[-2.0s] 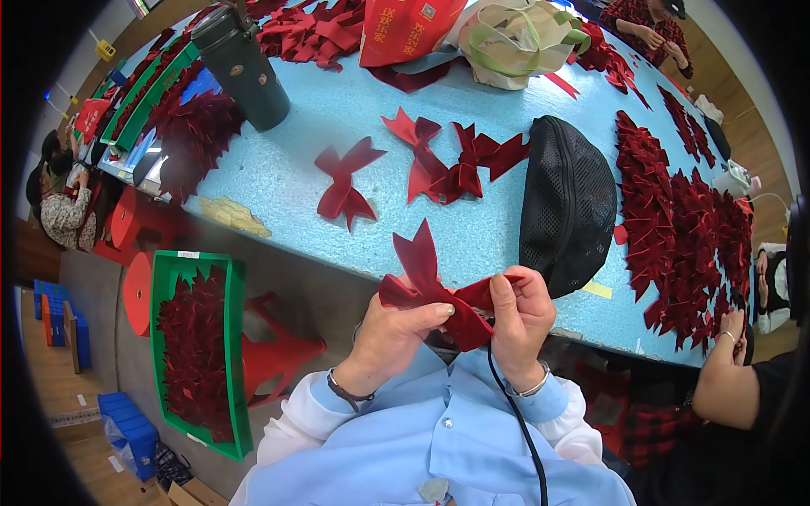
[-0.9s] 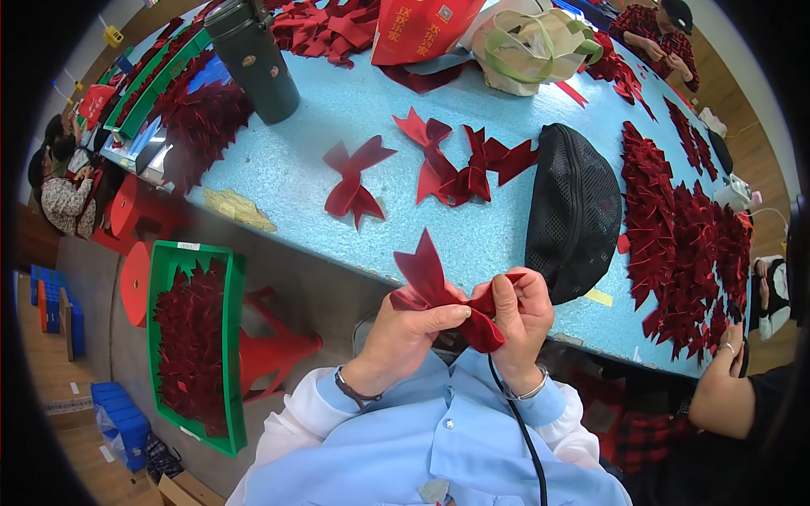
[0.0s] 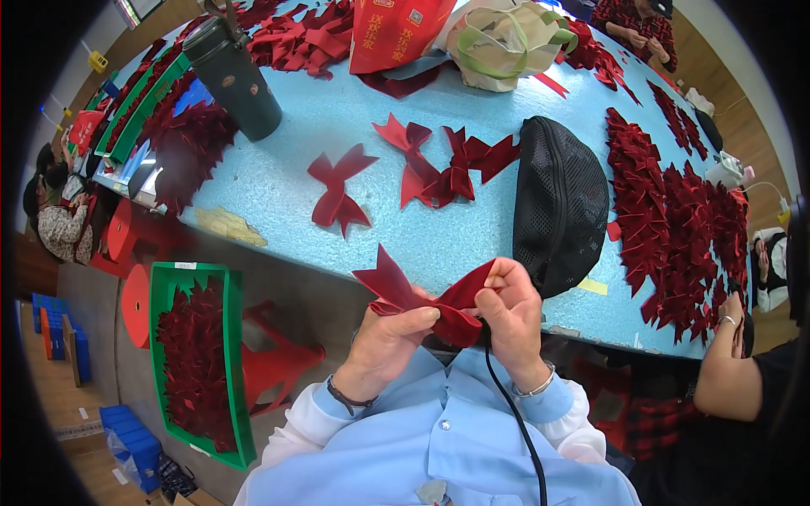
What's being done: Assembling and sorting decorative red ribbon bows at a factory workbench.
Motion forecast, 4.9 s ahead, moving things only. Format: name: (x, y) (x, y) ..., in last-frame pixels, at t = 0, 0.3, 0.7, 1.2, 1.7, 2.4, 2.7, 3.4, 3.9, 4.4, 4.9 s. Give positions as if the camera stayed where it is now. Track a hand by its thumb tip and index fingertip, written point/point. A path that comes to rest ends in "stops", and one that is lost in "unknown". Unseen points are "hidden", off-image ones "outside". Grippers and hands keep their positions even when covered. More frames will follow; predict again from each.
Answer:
dark red ribbon bow: (435, 307) (433, 314) (400, 308) (397, 328) (390, 300) (420, 345) (428, 353) (390, 319) (401, 324) (398, 319) (402, 306)
left hand: (432, 312)/(427, 292) (434, 317)/(428, 296) (406, 314)/(397, 295) (398, 328)/(394, 308) (390, 298)/(384, 286) (424, 347)/(424, 325) (433, 348)/(436, 334) (391, 312)/(394, 299) (401, 323)/(397, 299) (391, 319)/(395, 302) (368, 302)/(378, 291)
right hand: (478, 280)/(480, 279) (451, 305)/(453, 297) (505, 264)/(502, 260) (437, 317)/(432, 311) (435, 291)/(422, 299) (437, 308)/(434, 295) (423, 321)/(420, 323) (441, 322)/(435, 319) (436, 307)/(435, 305) (434, 297)/(428, 301) (427, 298)/(432, 297)

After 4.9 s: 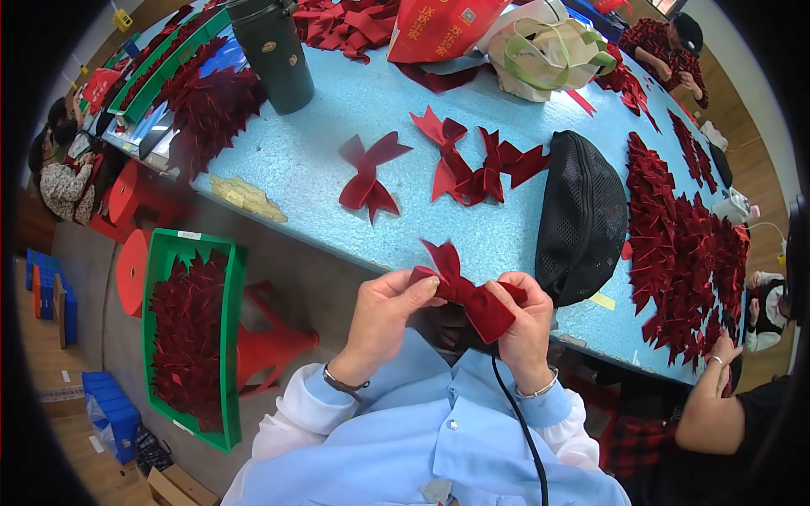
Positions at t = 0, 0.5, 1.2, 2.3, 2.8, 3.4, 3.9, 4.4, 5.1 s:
left hand: (431, 283)/(439, 274) (438, 287)/(449, 286) (465, 315)/(465, 293) (474, 307)/(469, 287) (468, 306)/(466, 292) (444, 301)/(451, 291) (441, 300)/(449, 288) (448, 292)/(462, 293) (428, 312)/(433, 311)
right hand: (491, 286)/(494, 286) (492, 298)/(502, 293) (478, 280)/(481, 279) (498, 278)/(489, 274) (522, 265)/(513, 259) (492, 284)/(489, 280) (469, 300)/(470, 290) (478, 311)/(484, 298) (472, 303)/(475, 290)

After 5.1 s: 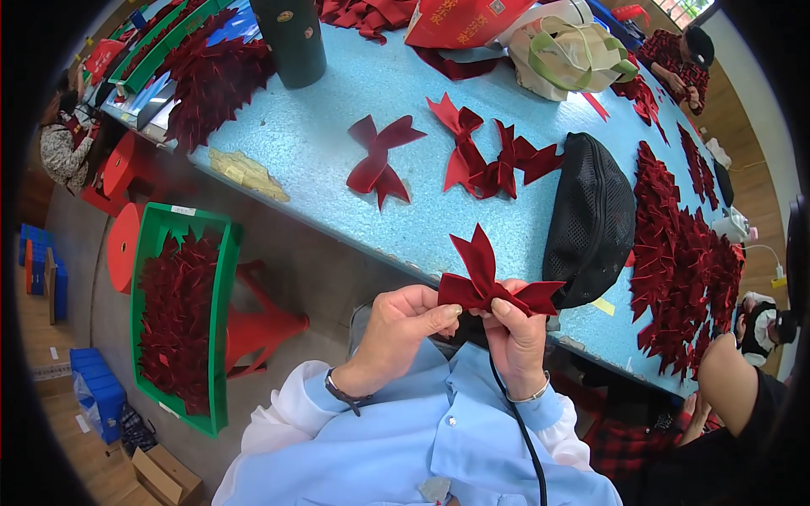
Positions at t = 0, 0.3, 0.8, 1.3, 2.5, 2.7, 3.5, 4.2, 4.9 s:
dark red ribbon bow: (491, 295) (491, 289) (512, 293) (522, 296) (498, 298) (496, 298) (497, 296) (491, 305) (434, 326)
left hand: (453, 308)/(457, 308) (456, 308)/(455, 306) (470, 298)/(478, 283) (484, 297)/(486, 294) (498, 310)/(493, 290) (497, 314)/(491, 287) (483, 310)/(482, 278) (475, 300)/(476, 283) (402, 315)/(411, 296)
right hand: (499, 301)/(502, 287) (500, 293)/(500, 283) (521, 298)/(521, 292) (529, 302)/(530, 294) (507, 302)/(499, 292) (506, 306)/(503, 295) (515, 307)/(503, 294) (510, 307)/(499, 298) (489, 338)/(478, 330)

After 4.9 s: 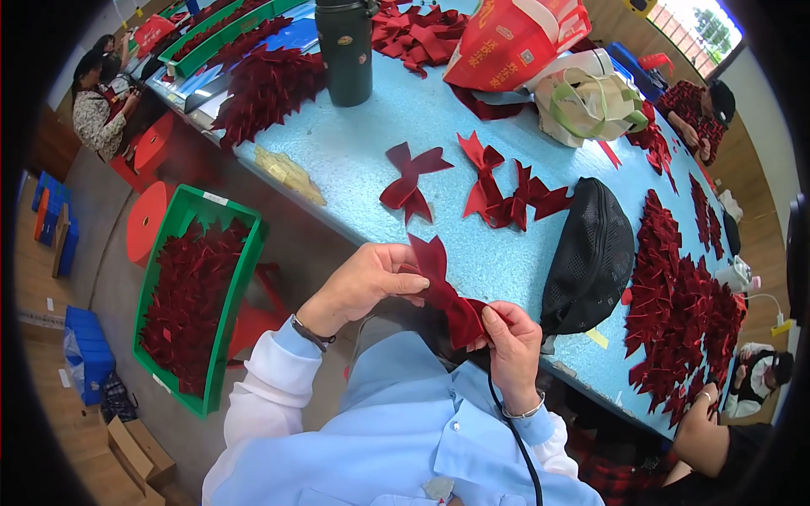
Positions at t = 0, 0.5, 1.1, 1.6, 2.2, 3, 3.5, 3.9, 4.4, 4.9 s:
dark red ribbon bow: (447, 297) (424, 314) (473, 297) (496, 299) (497, 294) (501, 287) (511, 287) (524, 292) (514, 298) (518, 295)
left hand: (426, 281)/(434, 270) (420, 289)/(431, 271) (448, 318)/(452, 312) (467, 306)/(468, 295) (472, 301)/(467, 258) (484, 301)/(492, 290) (494, 298)/(499, 296) (483, 283)/(481, 291) (514, 279)/(510, 273) (512, 276)/(507, 281)
right hand: (488, 315)/(480, 309) (434, 328)/(426, 318) (474, 305)/(467, 293) (491, 300)/(481, 296) (491, 294)/(483, 296) (502, 284)/(496, 293) (506, 282)/(503, 293) (519, 288)/(515, 294) (517, 296)/(495, 307) (521, 293)/(501, 298)

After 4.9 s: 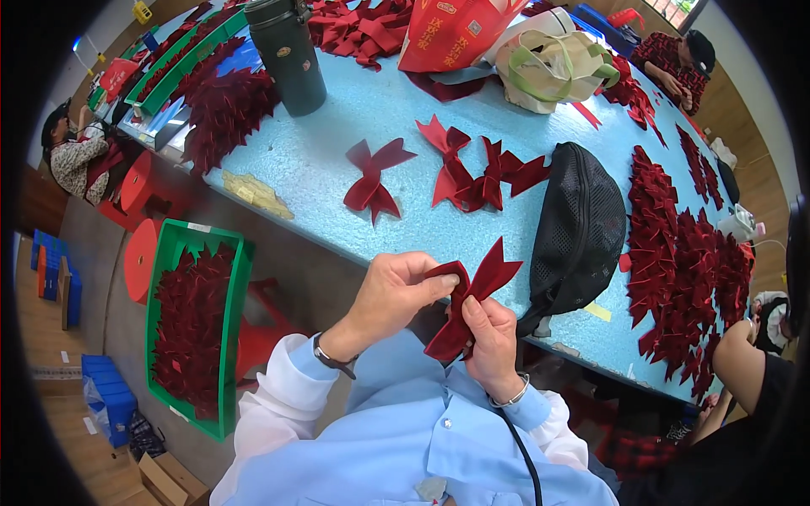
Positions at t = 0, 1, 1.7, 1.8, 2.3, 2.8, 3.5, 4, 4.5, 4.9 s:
dark red ribbon bow: (466, 301) (419, 317) (444, 304) (447, 302) (466, 305) (440, 314) (441, 314) (447, 309) (459, 308) (448, 310)
left hand: (453, 282)/(449, 287) (410, 294)/(404, 296) (436, 270)/(437, 274) (439, 269)/(440, 273) (404, 245)/(408, 248) (419, 283)/(424, 281) (431, 292)/(426, 298) (437, 279)/(430, 292) (444, 277)/(441, 287) (448, 272)/(443, 277)
right hand: (470, 297)/(450, 305) (430, 317)/(416, 325) (450, 300)/(441, 302) (455, 298)/(448, 299) (476, 302)/(464, 304) (448, 316)/(443, 308) (446, 310)/(436, 297) (454, 304)/(443, 292) (465, 301)/(453, 294) (453, 308)/(443, 297)

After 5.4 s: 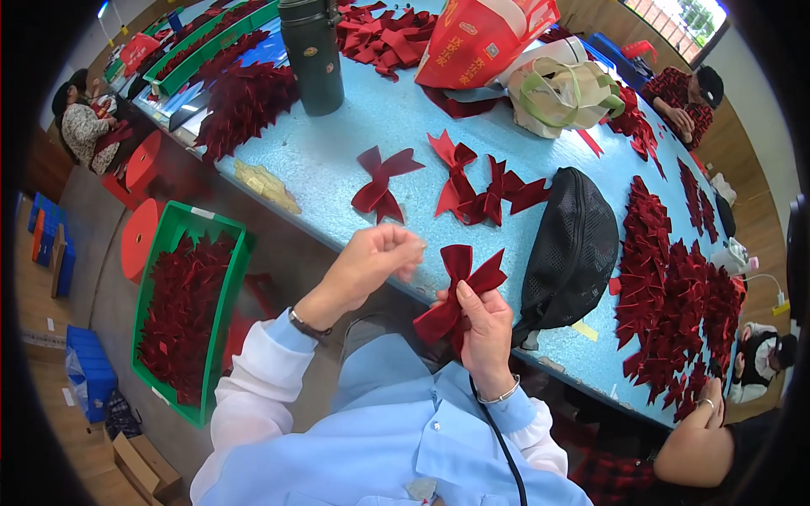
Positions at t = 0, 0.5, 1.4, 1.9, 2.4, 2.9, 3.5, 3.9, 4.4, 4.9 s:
dark red ribbon bow: (461, 293) (441, 287) (416, 258) (426, 266) (423, 271) (416, 266) (406, 283) (399, 287) (430, 304) (437, 296)
left hand: (420, 241)/(418, 243) (437, 301)/(438, 279) (409, 256)/(421, 258) (433, 269)/(443, 266) (428, 270)/(432, 267) (418, 265)/(425, 261) (411, 284)/(412, 273) (397, 285)/(399, 272) (437, 302)/(436, 295) (437, 288)/(435, 294)
right hand: (467, 285)/(459, 280) (472, 275)/(455, 270) (450, 292)/(451, 274) (468, 277)/(465, 279) (468, 268)/(462, 278) (521, 275)/(517, 268) (452, 287)/(442, 291) (461, 281)/(456, 281) (445, 269)/(441, 268) (455, 255)/(449, 275)

